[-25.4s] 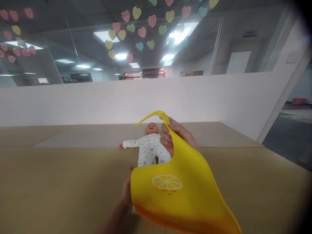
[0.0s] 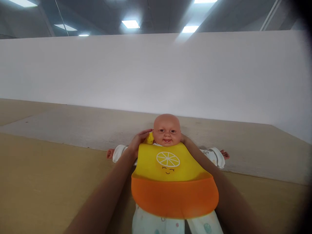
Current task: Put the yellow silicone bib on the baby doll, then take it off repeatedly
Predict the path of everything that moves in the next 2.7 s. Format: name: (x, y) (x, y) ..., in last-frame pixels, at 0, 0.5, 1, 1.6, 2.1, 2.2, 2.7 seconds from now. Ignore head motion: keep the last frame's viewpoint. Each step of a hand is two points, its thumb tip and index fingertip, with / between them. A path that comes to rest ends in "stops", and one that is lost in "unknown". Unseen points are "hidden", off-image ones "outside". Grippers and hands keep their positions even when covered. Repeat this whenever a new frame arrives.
yellow silicone bib with orange pocket: (171, 175) (167, 175) (167, 176) (165, 173) (163, 168) (163, 166) (164, 169)
baby doll in white patterned onesie: (171, 189) (167, 183) (166, 185) (165, 182) (162, 182) stops
left hand: (151, 135)/(152, 130) (155, 136)/(157, 127) (157, 137)/(158, 132) (156, 137)/(157, 132) (153, 133)/(152, 135) (150, 134)/(150, 136) (142, 154)/(142, 152)

